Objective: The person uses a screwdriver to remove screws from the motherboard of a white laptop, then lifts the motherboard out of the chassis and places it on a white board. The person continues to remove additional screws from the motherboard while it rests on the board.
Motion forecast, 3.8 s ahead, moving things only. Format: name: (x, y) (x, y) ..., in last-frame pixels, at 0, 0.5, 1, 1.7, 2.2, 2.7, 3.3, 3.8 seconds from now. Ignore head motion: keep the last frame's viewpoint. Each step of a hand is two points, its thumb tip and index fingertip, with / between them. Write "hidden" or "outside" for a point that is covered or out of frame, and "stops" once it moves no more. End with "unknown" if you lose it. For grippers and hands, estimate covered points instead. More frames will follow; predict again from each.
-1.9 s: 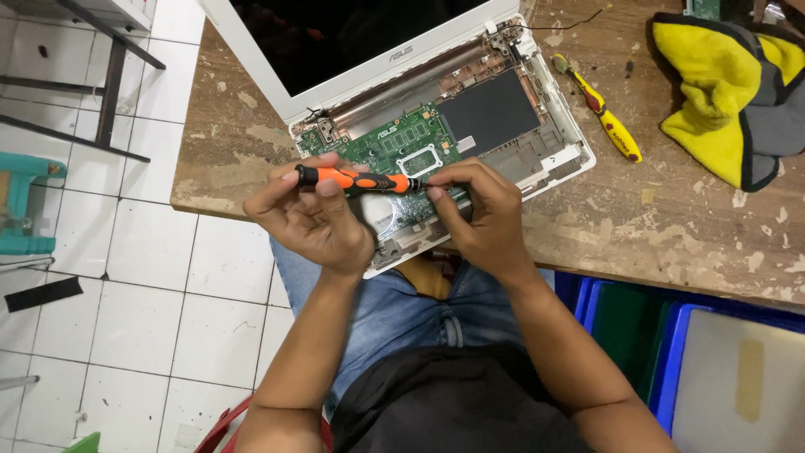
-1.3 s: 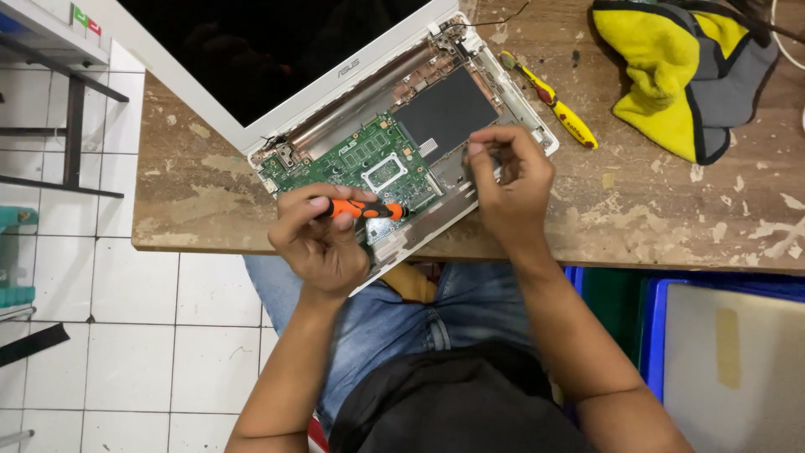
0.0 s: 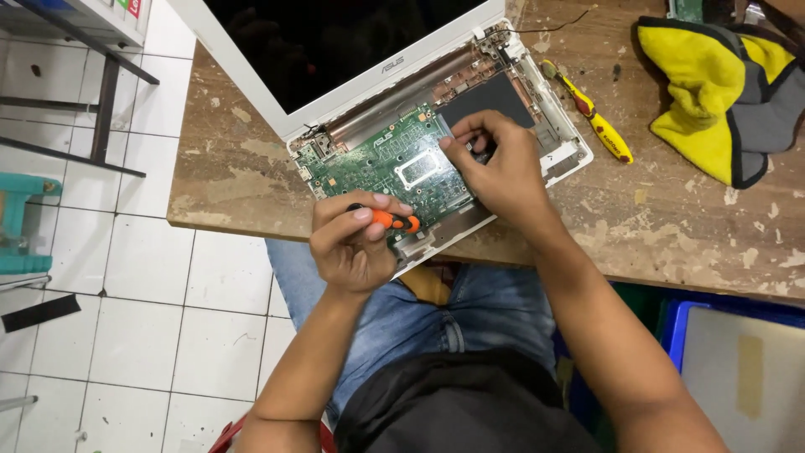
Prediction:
orange and black screwdriver: (387, 220) (195, 141) (205, 75) (204, 83) (210, 78) (213, 81) stops
green ASUS motherboard: (396, 166) (395, 173) (393, 175) (392, 174) (387, 177) (395, 178) (396, 186) (392, 178)
left hand: (371, 230)/(362, 214) (202, 101)/(176, 80) (258, 58)/(208, 17) (259, 69)/(202, 4) (261, 69)/(221, 72) (257, 67)/(218, 75) (259, 66)/(219, 84) (260, 68)/(220, 97)
right hand: (443, 142)/(455, 138) (444, 144)/(451, 119) (442, 144)/(442, 123) (444, 143)/(444, 122) (445, 148)/(442, 124) (448, 153)/(449, 134) (425, 242)/(415, 136) (390, 249)/(382, 242)

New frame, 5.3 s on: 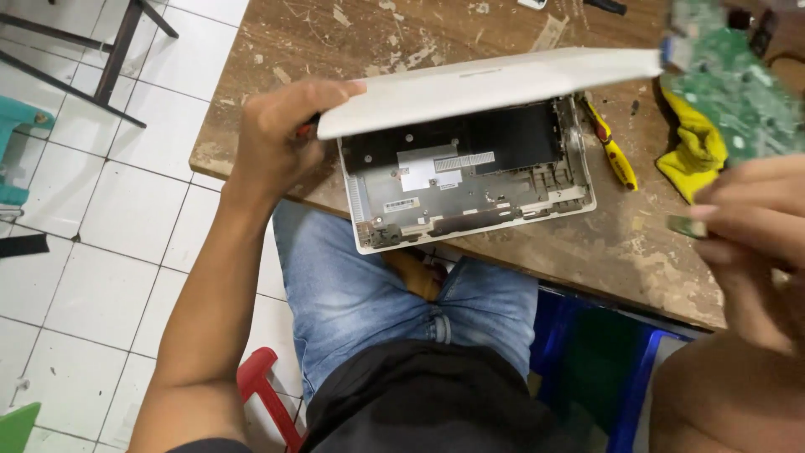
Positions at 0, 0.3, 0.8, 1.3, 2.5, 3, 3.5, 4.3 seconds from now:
orange and black screwdriver: (306, 130) hidden hidden hidden (427, 24) (416, 45) (408, 37) (308, 66)
green ASUS motherboard: (736, 88) (597, 101) (496, 118) (480, 115) (465, 145) (460, 139) (462, 139) (451, 111)
white ASUS laptop: (472, 145) (457, 149) (464, 151) (465, 147) (478, 140) (479, 143) (472, 140) (434, 108)
left hand: (348, 115)/(351, 104) (355, 150)/(351, 151) (343, 148)/(342, 167) (334, 135)/(345, 146) outside outside outside (354, 64)/(323, 65)
right hand: (713, 249)/(702, 215) (570, 195)/(568, 185) (459, 186)/(467, 181) (445, 182)/(457, 185) (497, 150)/(510, 80) (497, 136)/(506, 76) (499, 138)/(513, 78) (535, 137)/(556, 140)

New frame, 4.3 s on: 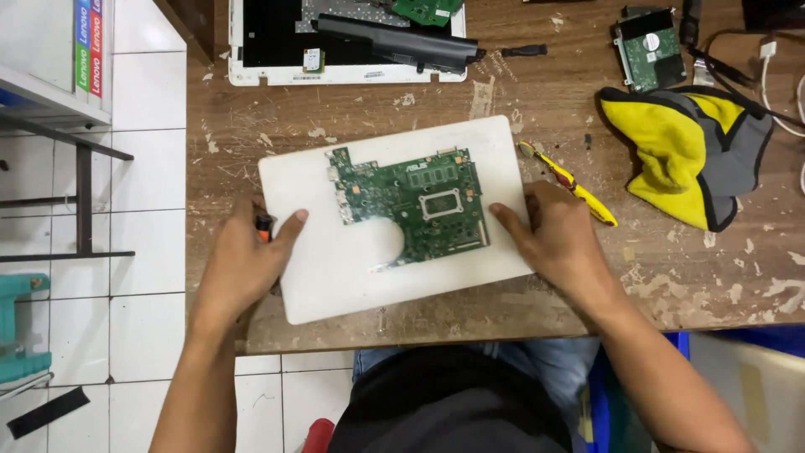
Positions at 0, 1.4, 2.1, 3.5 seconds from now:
orange and black screwdriver: (264, 232) hidden (282, 177) hidden
green ASUS motherboard: (414, 204) (397, 183) (385, 199) (405, 189)
white ASUS laptop: (396, 219) (388, 173) (598, 139) (727, 124)
left hand: (306, 216)/(278, 217) (356, 206)/(327, 117) (341, 228)/(312, 144) (371, 202)/(356, 128)
right hand: (502, 209)/(523, 199) (495, 182)/(502, 161) (691, 214)/(703, 181) (767, 236)/(774, 240)

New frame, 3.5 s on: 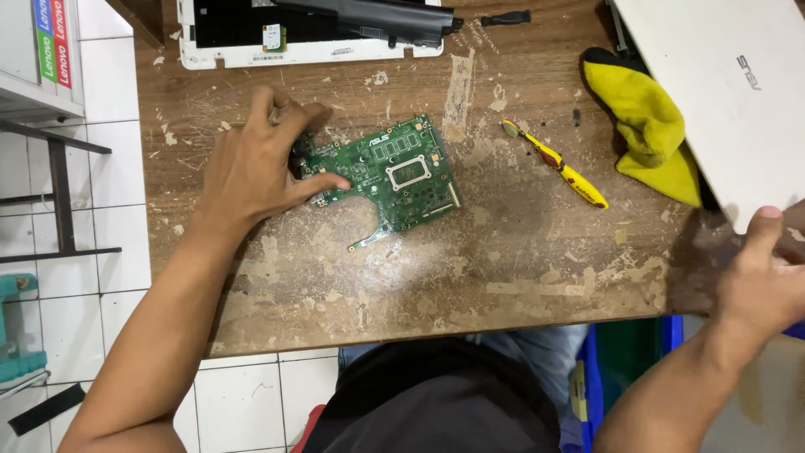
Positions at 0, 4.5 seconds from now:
white ASUS laptop: (729, 88) (751, 80)
left hand: (342, 190)/(324, 110) (457, 219)/(439, 128)

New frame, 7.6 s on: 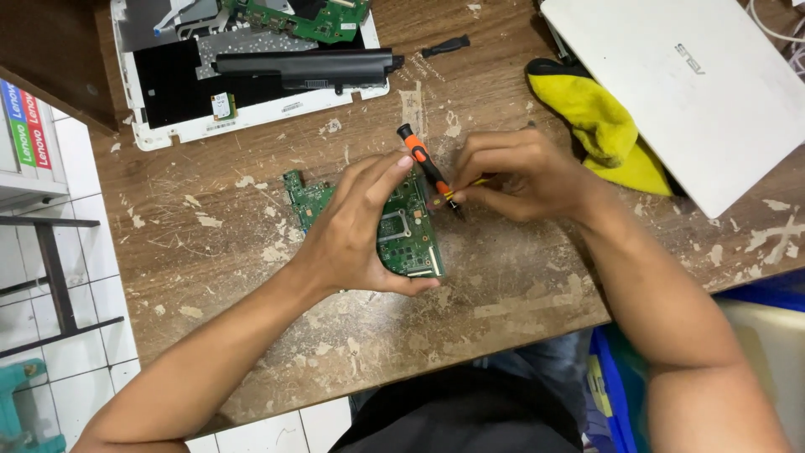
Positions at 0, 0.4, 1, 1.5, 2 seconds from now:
yellow toothbrush: (475, 185) (474, 197) (453, 196) (449, 215) (473, 150)
left hand: (441, 289)/(405, 168) (438, 304)/(399, 179) (439, 313)/(399, 189) stops
right hand: (456, 194)/(457, 194) (454, 211)/(466, 201) (446, 210)/(465, 203) (447, 222)/(460, 215) (465, 158)/(475, 161)

